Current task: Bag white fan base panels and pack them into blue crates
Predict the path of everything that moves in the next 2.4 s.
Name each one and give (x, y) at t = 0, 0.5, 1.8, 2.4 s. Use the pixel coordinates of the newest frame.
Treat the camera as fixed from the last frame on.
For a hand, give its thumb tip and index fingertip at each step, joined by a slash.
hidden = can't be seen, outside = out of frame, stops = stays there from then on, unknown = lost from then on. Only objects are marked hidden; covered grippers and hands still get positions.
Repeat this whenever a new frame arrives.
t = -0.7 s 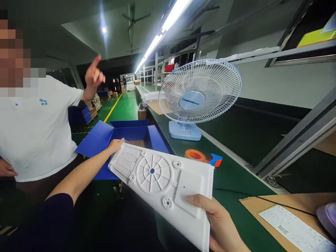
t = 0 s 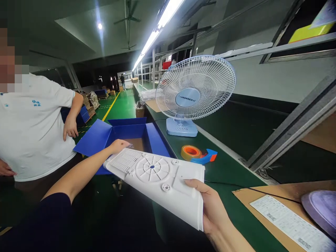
white fan base panel: (159, 177) (175, 169) (176, 170) (177, 166)
clear plastic bag: (119, 152) (130, 142) (137, 144) (144, 144)
left hand: (129, 144)/(129, 146) (128, 139)/(129, 141) (139, 141)/(140, 142) (141, 146)/(140, 148)
right hand: (182, 177)/(171, 169) (202, 171)/(192, 164) (198, 175)/(189, 160) (196, 182)/(193, 163)

